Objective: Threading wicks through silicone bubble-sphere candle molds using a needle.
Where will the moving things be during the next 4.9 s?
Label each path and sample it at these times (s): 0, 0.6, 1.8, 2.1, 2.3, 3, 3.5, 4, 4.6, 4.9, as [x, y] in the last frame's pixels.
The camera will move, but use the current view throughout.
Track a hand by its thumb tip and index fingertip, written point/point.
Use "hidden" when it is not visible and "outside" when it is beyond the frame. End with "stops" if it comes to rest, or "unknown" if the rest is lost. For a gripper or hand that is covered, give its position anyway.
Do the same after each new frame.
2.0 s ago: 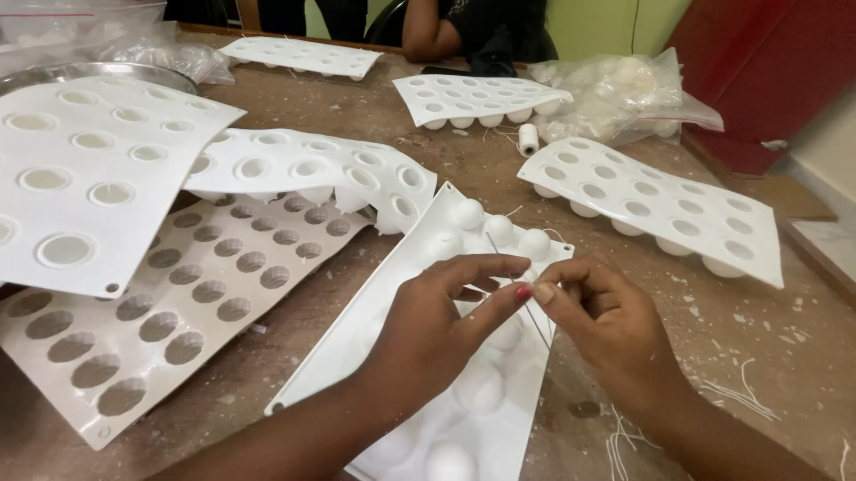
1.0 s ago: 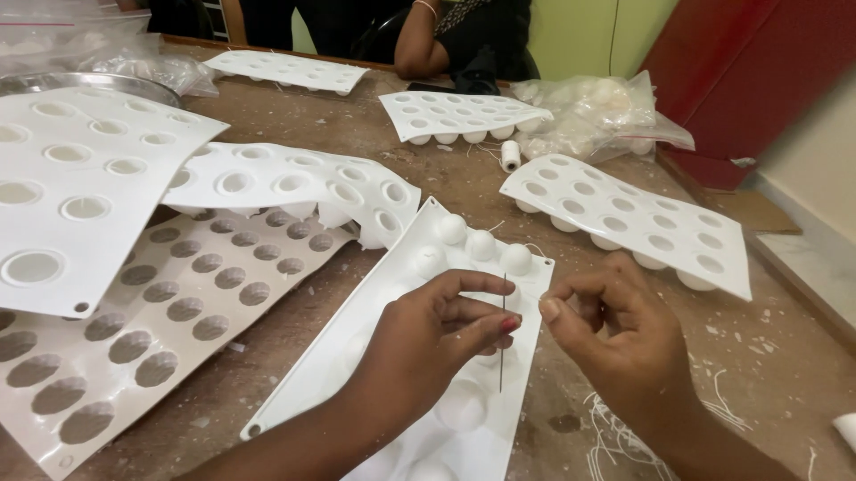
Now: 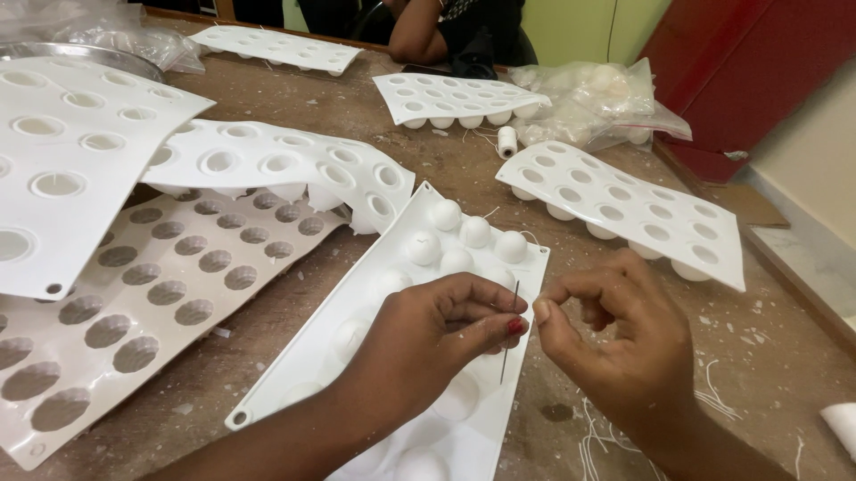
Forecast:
long metal needle: [510, 333] [509, 335] [469, 353] [479, 317] [488, 319] [479, 312] [475, 332] [498, 333] [501, 339] [501, 339]
left hand: [508, 324]/[516, 312] [511, 329]/[517, 314] [506, 306]/[495, 301] [489, 283]/[489, 282] [506, 310]/[510, 287] [497, 299]/[504, 282] [505, 306]/[500, 300] [500, 318]/[501, 288] [507, 334]/[511, 312] [507, 332]/[511, 313]
right hand: [544, 312]/[554, 301] [543, 313]/[552, 307] [523, 318]/[532, 307] [536, 306]/[542, 302] [534, 307]/[539, 302] [538, 312]/[543, 303] [526, 318]/[535, 307] [549, 314]/[556, 307] [540, 316]/[550, 306] [540, 319]/[551, 310]

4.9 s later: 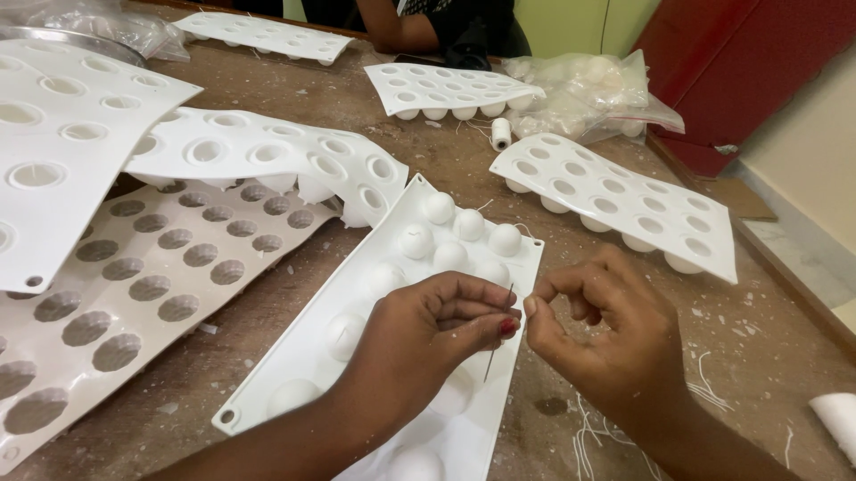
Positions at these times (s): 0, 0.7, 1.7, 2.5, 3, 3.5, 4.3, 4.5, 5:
long metal needle: [498, 333] [499, 333] [499, 333] [443, 309] [478, 335] [465, 337] [492, 331] stops
left hand: [503, 326]/[507, 307] [503, 326]/[507, 309] [504, 321]/[506, 282] [466, 252]/[475, 255] [501, 303]/[503, 293] [497, 294]/[495, 299] [491, 311]/[500, 287] [493, 317]/[505, 299] [493, 318]/[506, 304]
right hand: [537, 313]/[548, 303] [539, 312]/[550, 308] [533, 312]/[543, 301] [530, 309]/[535, 302] [528, 312]/[533, 300] [524, 313]/[530, 300] [538, 318]/[545, 309] stops

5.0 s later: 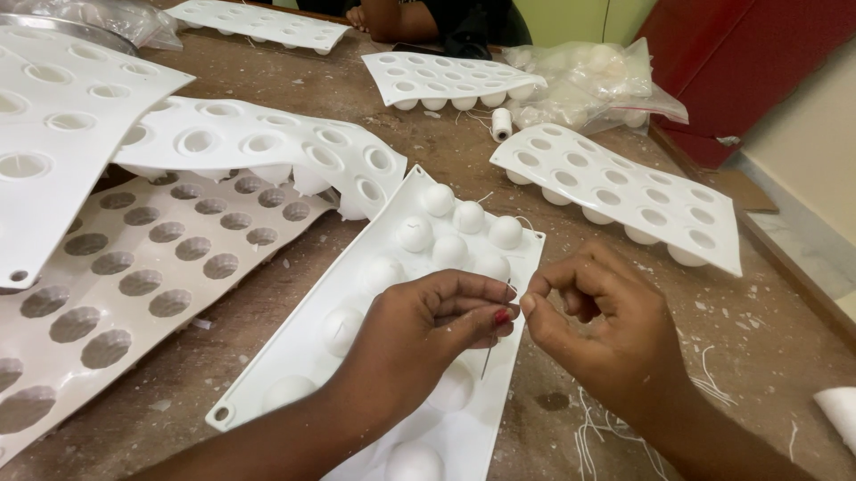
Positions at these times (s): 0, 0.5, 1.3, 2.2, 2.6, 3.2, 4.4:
long metal needle: [495, 330] [495, 330] [496, 332] [497, 332] [498, 330] [483, 322] [466, 317]
left hand: [491, 313]/[505, 299] [494, 315]/[505, 302] [494, 318]/[506, 301] [494, 318]/[506, 303] [495, 319]/[507, 301] [496, 295]/[509, 287] [497, 296]/[495, 287]
right hand: [532, 311]/[541, 302] [535, 315]/[543, 307] [534, 314]/[539, 306] [535, 313]/[542, 306] [533, 310]/[538, 303] [527, 306]/[529, 300] [518, 300]/[512, 300]

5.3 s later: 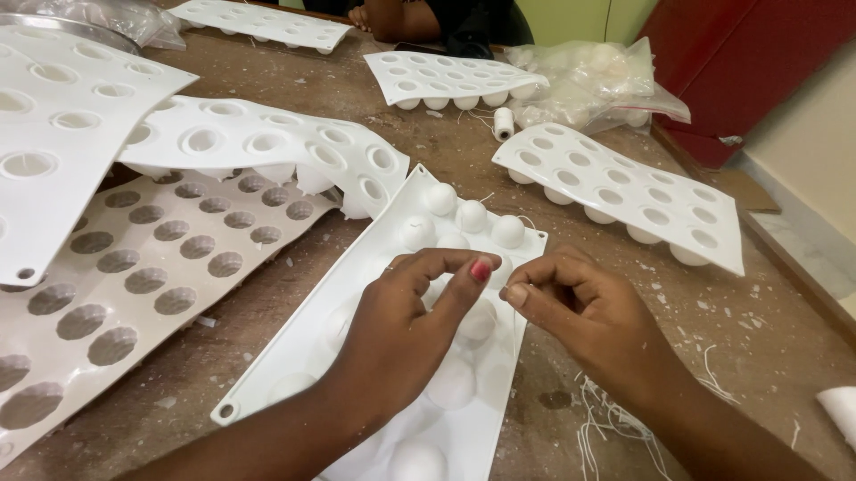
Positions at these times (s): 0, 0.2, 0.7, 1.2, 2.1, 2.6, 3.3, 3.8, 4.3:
long metal needle: [473, 304] [474, 303] hidden hidden [505, 280] [489, 298] [488, 335] [499, 338] [497, 340]
short white wick: [504, 293] [501, 291] [503, 295] [533, 309] [529, 265] [497, 301] [519, 298] [543, 341] [545, 353]
left hand: [480, 273]/[485, 265] [478, 280]/[487, 271] [495, 301]/[495, 288] [487, 277]/[457, 300] [484, 330]/[467, 322] [493, 333]/[473, 335] [506, 332]/[509, 331] [513, 340]/[525, 328] [514, 345]/[522, 337]
right hand: [515, 294]/[511, 297] [515, 292]/[508, 294] [506, 299]/[502, 301] [532, 291]/[532, 290] [536, 271]/[524, 258] [511, 306]/[498, 299] [531, 288]/[514, 288] [542, 321]/[560, 314] [544, 332]/[559, 323]

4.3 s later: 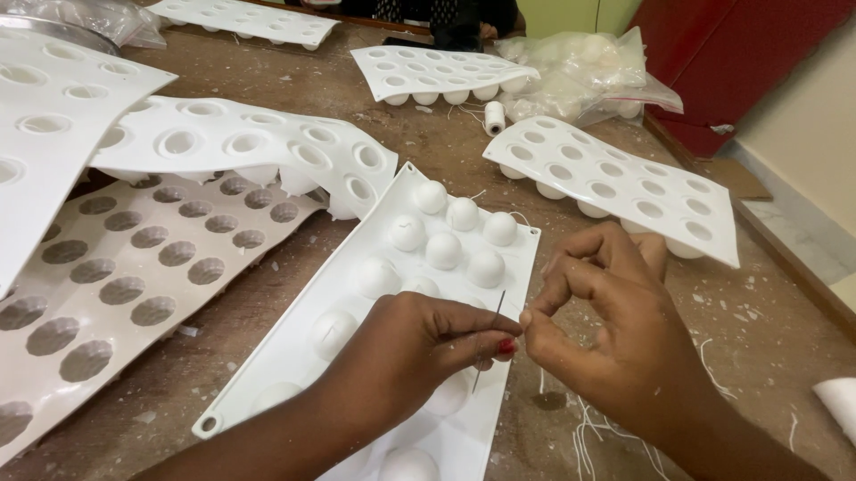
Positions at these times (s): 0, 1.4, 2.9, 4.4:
long metal needle: [488, 342] [475, 315] [468, 304] [489, 324]
short white wick: [538, 354] [533, 329] [505, 308] [516, 310]
left hand: [505, 347]/[514, 338] [487, 307]/[499, 259] [488, 296]/[498, 275] [490, 314]/[497, 301]
right hand: [536, 333]/[551, 323] [525, 312]/[537, 300] [510, 297]/[502, 293] [521, 299]/[536, 281]

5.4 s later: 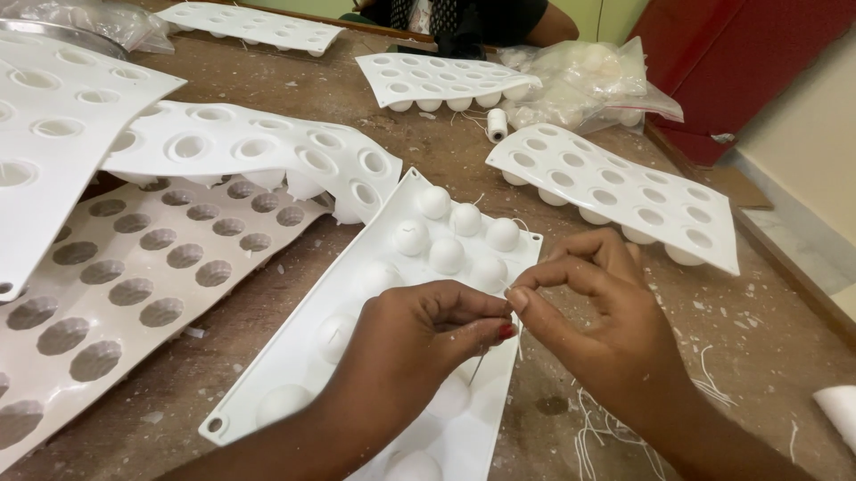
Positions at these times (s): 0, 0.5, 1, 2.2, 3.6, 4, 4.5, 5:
long metal needle: [488, 339] [490, 347] [486, 349] [506, 379] hidden [445, 314] [465, 338] [465, 330]
short white wick: [518, 322] [502, 289] [500, 289] [518, 368] [509, 313] [488, 361] [499, 356] [495, 346]
white silicone sphere mold: [397, 347] [397, 347] [397, 347] [421, 331] [449, 258] [415, 273] [430, 286] [430, 287]
left hand: [499, 332]/[504, 318] [477, 284]/[489, 288] [500, 324]/[503, 320] [371, 316]/[316, 306] [314, 185]/[366, 239] [342, 226]/[347, 246] [396, 339]/[365, 231] [370, 330]/[365, 239]
right hand: [519, 307]/[525, 296] [512, 306]/[517, 297] [515, 288]/[510, 296] [530, 394]/[518, 379] [500, 318]/[499, 304] [451, 311]/[441, 310] [480, 353]/[485, 362] [474, 344]/[485, 357]

